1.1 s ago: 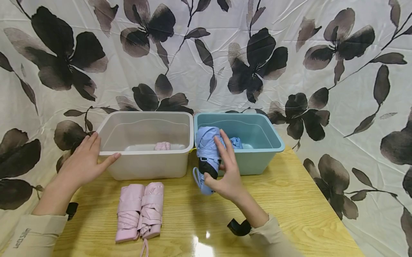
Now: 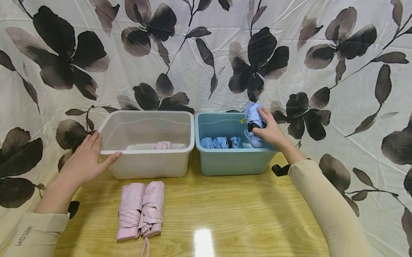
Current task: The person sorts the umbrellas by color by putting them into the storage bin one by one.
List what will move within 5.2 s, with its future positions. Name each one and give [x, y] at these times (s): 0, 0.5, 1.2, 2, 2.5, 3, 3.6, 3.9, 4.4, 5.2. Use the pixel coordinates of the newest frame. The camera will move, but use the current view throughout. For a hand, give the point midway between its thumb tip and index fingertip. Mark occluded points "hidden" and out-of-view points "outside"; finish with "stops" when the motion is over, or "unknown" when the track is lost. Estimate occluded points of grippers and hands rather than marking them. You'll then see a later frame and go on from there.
blue folded umbrella: [254, 125] [249, 134] [246, 140] [249, 142] stops
right hand: [249, 119] [244, 131] [241, 141] [238, 136] [248, 125] [264, 130] unknown

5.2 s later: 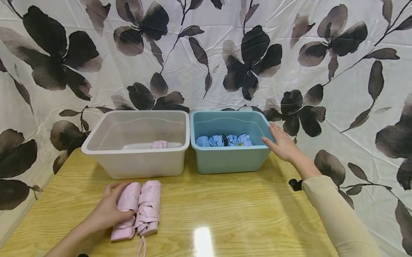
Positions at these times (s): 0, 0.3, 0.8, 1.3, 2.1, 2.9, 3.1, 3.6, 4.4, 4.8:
pink folded umbrella: [126, 211] [122, 206] [110, 191] [103, 151] [132, 122] [141, 136] [142, 139] [146, 142] [141, 146] [141, 146]
left hand: [128, 196] [122, 192] [106, 176] [96, 141] [124, 111] [140, 132] [141, 136] [143, 142] [144, 141] [142, 138]

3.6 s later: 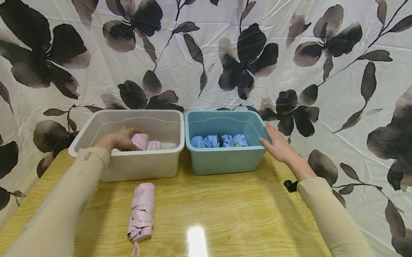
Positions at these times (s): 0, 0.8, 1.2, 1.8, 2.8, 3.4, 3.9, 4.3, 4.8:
left hand: [136, 143] [136, 142] [134, 138] [135, 127] [136, 173] [144, 193] stops

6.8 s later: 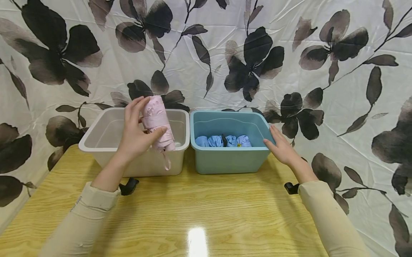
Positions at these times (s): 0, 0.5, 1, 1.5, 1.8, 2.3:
pink folded umbrella: [158, 124] [167, 113] [174, 124] [177, 129] [177, 133] hidden
left hand: [153, 113] [159, 101] [168, 111] [174, 120] [174, 127] unknown

